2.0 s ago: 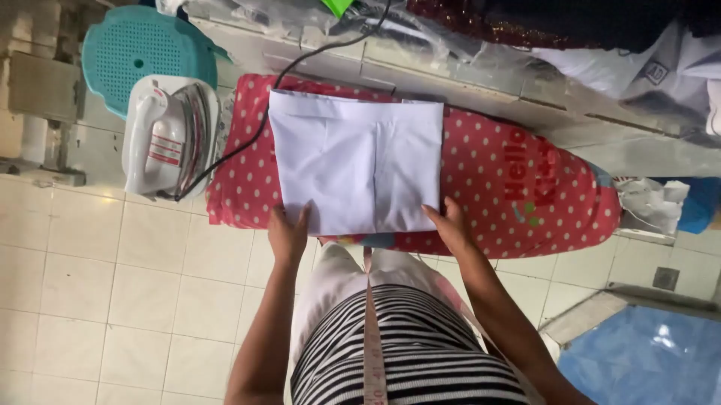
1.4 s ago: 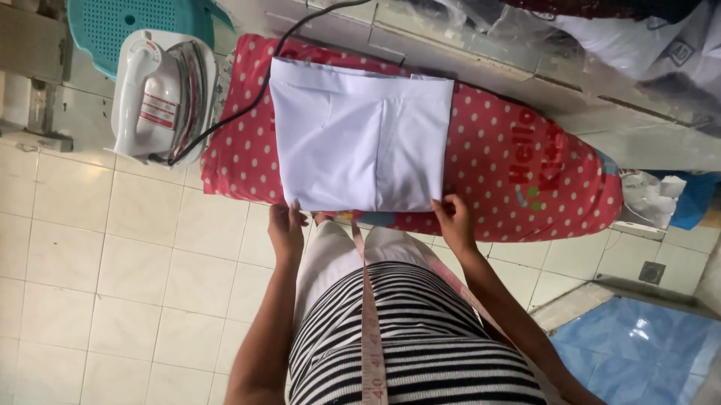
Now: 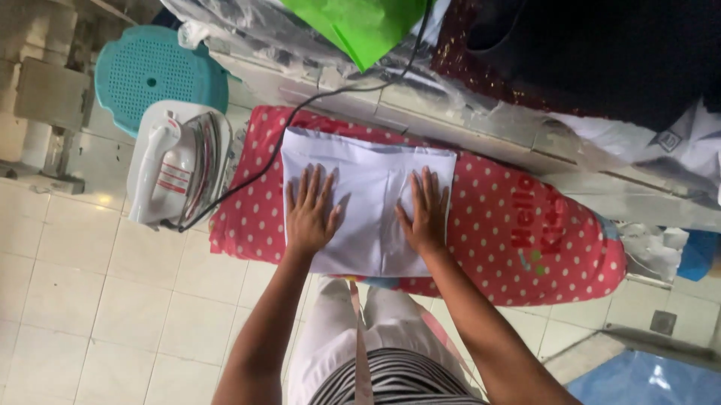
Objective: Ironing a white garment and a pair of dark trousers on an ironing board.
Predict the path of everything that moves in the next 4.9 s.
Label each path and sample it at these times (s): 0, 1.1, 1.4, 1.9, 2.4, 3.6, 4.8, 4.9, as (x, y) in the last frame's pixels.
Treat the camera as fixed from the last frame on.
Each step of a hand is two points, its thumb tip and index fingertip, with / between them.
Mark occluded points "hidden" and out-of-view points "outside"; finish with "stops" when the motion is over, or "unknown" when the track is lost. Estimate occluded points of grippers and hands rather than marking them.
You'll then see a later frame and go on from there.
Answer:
white corded iron: (175, 171) (175, 171) (177, 171) (210, 222) (247, 197) (437, 240) (438, 273) (440, 261)
left hand: (342, 206)/(334, 174) (242, 194)/(233, 177) (170, 156)/(138, 143) (209, 191)/(194, 213) (236, 163)/(232, 178) (447, 228)/(428, 244) (456, 263)/(443, 270) (462, 248)/(445, 259)
right hand: (394, 206)/(411, 174) (439, 268)/(468, 237) (437, 289)/(461, 266) (425, 276)/(449, 258) (371, 252)/(386, 224) (437, 263)/(440, 269) (455, 176)/(437, 161) (453, 175)/(435, 159)

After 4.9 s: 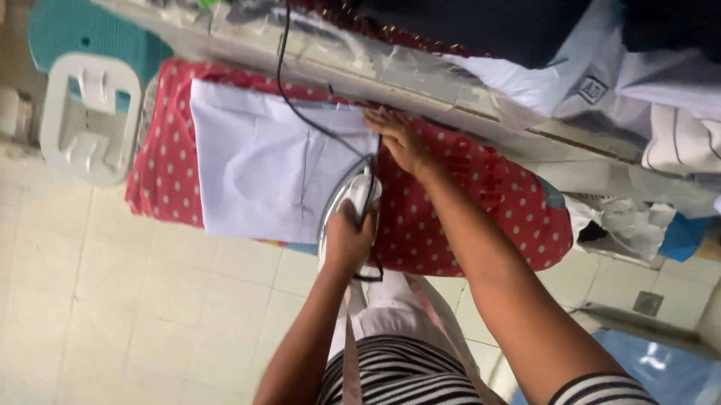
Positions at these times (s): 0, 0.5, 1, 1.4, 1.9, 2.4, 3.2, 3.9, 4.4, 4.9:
white corded iron: (350, 225) (351, 232) (347, 239) (341, 274) (280, 250) (277, 218) (247, 219) (228, 229) (217, 213) (212, 186)
left hand: (373, 212)/(358, 223) (374, 218)/(357, 219) (378, 224)/(359, 225) (368, 269)/(352, 268) (304, 237)/(288, 245) (295, 204)/(282, 208) (250, 199)/(241, 207) (220, 210)/(213, 225) (207, 194)/(200, 207) (200, 166)/(193, 178)
right hand: (383, 136)/(362, 118) (385, 134)/(361, 119) (386, 133)/(361, 121) (378, 132)/(361, 117) (329, 186)/(334, 155) stops

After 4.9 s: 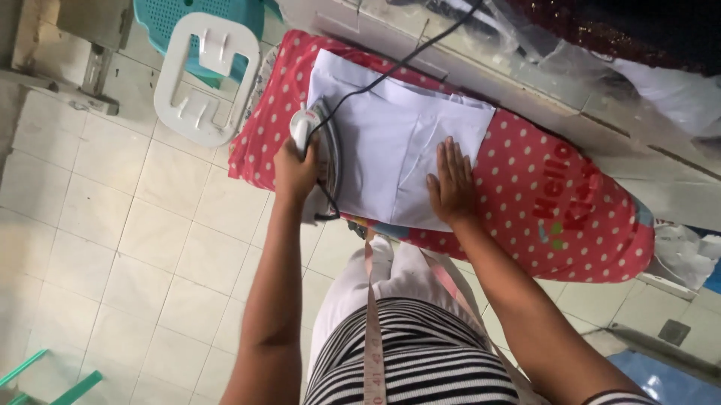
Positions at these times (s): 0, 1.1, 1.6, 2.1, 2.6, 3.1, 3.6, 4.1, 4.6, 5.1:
white corded iron: (314, 160) (387, 209) (386, 213) (404, 185) (404, 185) (407, 208) (423, 172) (412, 186) (412, 183) (383, 255)
left hand: (317, 139)/(304, 150) (425, 237)/(401, 222) (415, 211)/(391, 217) (429, 174)/(404, 183) (431, 175)/(407, 184) (439, 209)/(413, 215) (452, 163)/(422, 173) (439, 169)/(410, 184) (437, 164)/(413, 182) (415, 262)/(390, 259)
right hand: (427, 175)/(438, 145) (521, 236)/(540, 212) (433, 211)/(445, 183) (427, 206)/(442, 176) (427, 206)/(441, 178) (443, 215)/(454, 186) (440, 214)/(455, 185) (438, 212)/(452, 184) (439, 211)/(455, 183) (468, 217)/(488, 189)

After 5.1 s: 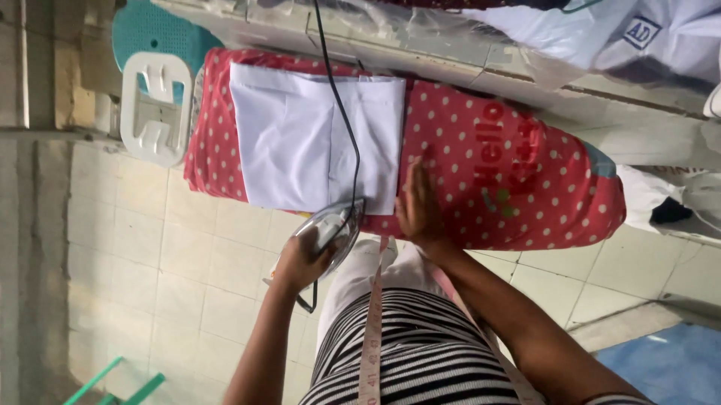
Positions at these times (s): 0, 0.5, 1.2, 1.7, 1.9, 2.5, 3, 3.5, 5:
folded white garment: (319, 142) (319, 142) (319, 142) (319, 142) (319, 142) (324, 147) (340, 150) (374, 165) (214, 102)
white corded iron: (319, 245) (368, 183) (303, 271) (163, 168) (143, 126) (150, 110) stops
left hand: (338, 248)/(318, 248) (390, 169)/(373, 173) (306, 257)/(297, 269) (166, 144)/(160, 162) (139, 100)/(139, 120) (142, 84)/(124, 92) (203, 138)/(172, 114) (324, 196)/(317, 194) (131, 150)/(119, 117)
right hand: (395, 197)/(409, 166) (465, 219)/(476, 186) (371, 202)/(365, 173) (343, 185)/(351, 153) (337, 183)/(344, 149) (382, 197)/(397, 200) (407, 193)/(432, 192) (459, 179)/(473, 179) (294, 109)/(294, 77)

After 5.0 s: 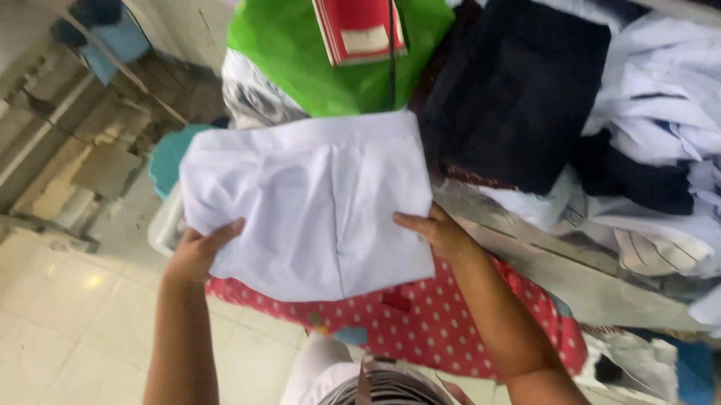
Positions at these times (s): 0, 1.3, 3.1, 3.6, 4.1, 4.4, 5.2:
folded white garment: (312, 205) outside (327, 27) (327, 27) hidden hidden hidden
dark trousers: (518, 96) (518, 96) (645, 72) (628, 326) (458, 280) (415, 287) (428, 307)
left hand: (238, 226)/(230, 202) outside (335, 328)/(335, 290) (360, 252)/(366, 236) (274, 249)/(237, 265) (274, 269)/(233, 289) (248, 274)/(244, 268)
right hand: (394, 216)/(392, 197) (344, 17)/outside outside outside (598, 374)/(585, 371) (580, 373)/(554, 371) (553, 385)/(587, 392)

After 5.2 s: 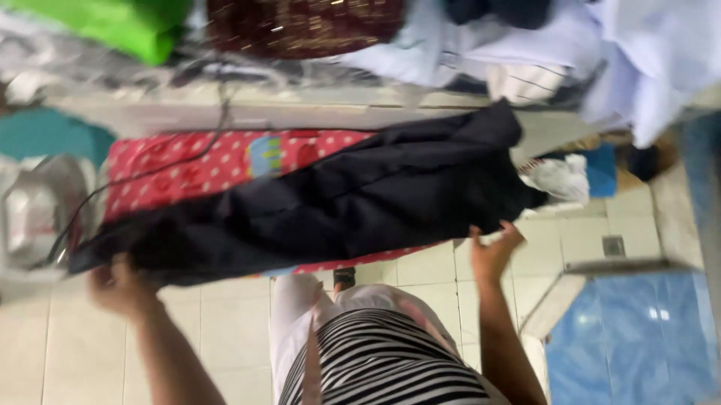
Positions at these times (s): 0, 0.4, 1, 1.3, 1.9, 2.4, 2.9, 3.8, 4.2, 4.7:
dark trousers: (332, 208) (355, 184) (359, 194) (342, 196) (270, 188) (278, 174) (310, 190) (328, 192) (330, 189) (314, 183)
left hand: (121, 256)/(113, 252) (372, 200)/(381, 170) (145, 249)/(116, 254) (133, 235)/(114, 244) (127, 250)/(119, 252) (131, 234)/(129, 231) (118, 238)/(120, 239) (127, 235)/(88, 243) (124, 233)/(97, 237) (116, 222)/(113, 219)
right hand: (475, 229)/(503, 223) (394, 208)/(424, 165) (580, 133)/(623, 135) (349, 205)/(345, 181) (293, 200)/(297, 173) (301, 188)/(306, 165) (425, 224)/(426, 241) (491, 228)/(494, 229) (497, 220)/(499, 220) (363, 166)/(369, 144)

